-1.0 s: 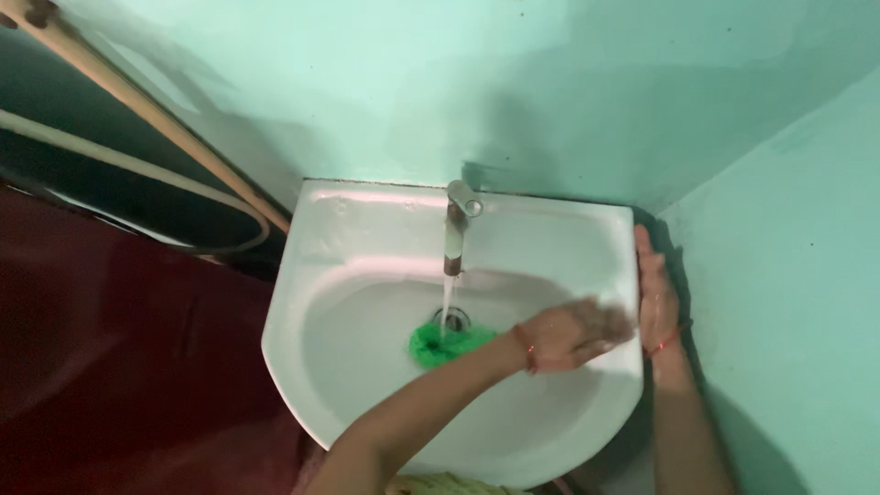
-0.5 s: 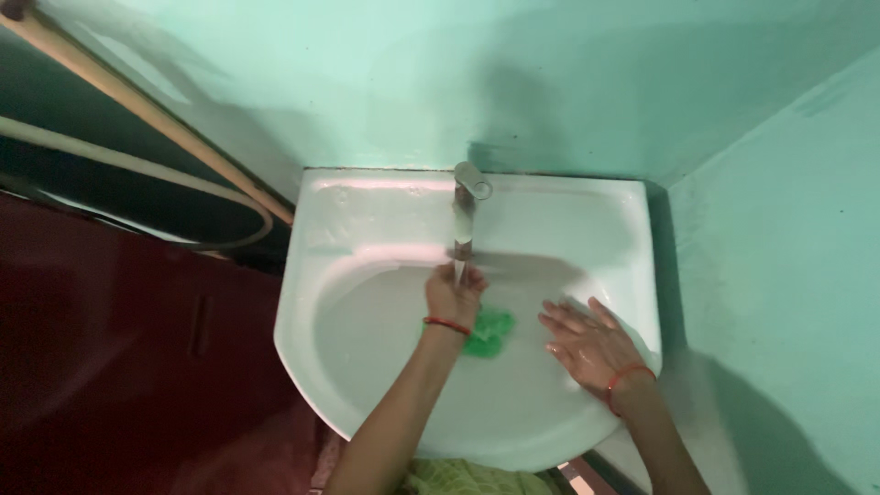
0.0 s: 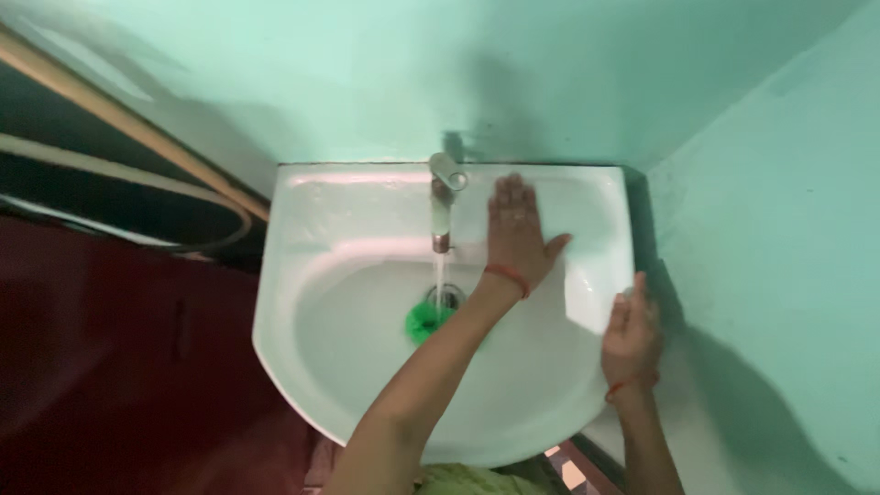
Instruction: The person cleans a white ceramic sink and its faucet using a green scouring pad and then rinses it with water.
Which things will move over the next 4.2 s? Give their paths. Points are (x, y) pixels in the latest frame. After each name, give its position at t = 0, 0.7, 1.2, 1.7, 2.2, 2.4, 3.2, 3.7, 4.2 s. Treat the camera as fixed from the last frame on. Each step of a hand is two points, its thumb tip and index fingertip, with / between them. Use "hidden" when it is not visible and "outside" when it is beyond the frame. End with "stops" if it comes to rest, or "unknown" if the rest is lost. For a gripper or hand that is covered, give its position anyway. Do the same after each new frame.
left hand: (563, 239)/(527, 189) (470, 270)/(480, 264) (413, 274)/(417, 263) (424, 250)/(426, 208) (380, 232)/(366, 187) (365, 238)/(327, 204) (348, 270)/(348, 219) (379, 244)/(363, 194) (389, 264)/(364, 210)
right hand: (622, 303)/(639, 279) (550, 332)/(570, 290) (478, 258)/(468, 245) (484, 230)/(469, 204) (374, 229)/(365, 202) (458, 243)/(447, 231) (500, 251)/(491, 239) (438, 239)/(418, 227) (452, 257)/(433, 240)

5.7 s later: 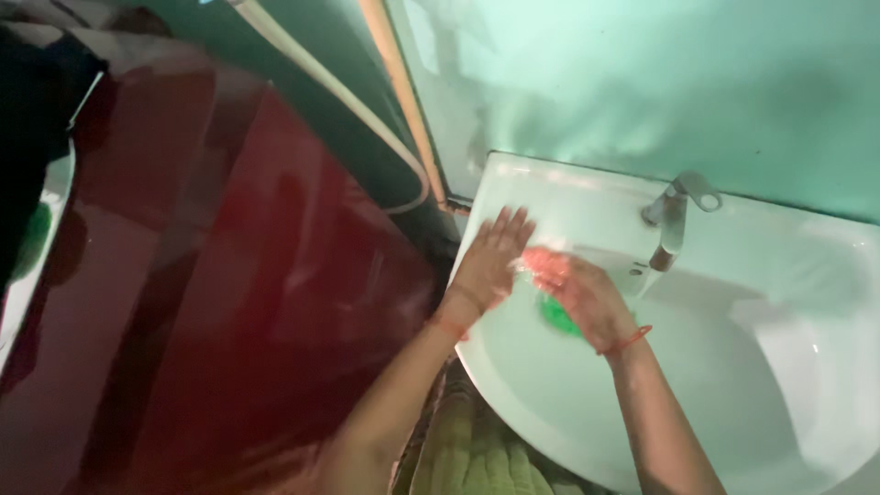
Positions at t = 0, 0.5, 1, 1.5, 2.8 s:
left hand: (510, 268)/(524, 225) (507, 350)/(513, 302) (545, 367)/(528, 312) (610, 298)/(621, 305) (612, 412)/(595, 407)
right hand: (574, 275)/(547, 270) (646, 268)/(639, 256) (602, 319)/(591, 308) (757, 385)/(756, 370) (795, 382)/(799, 368)

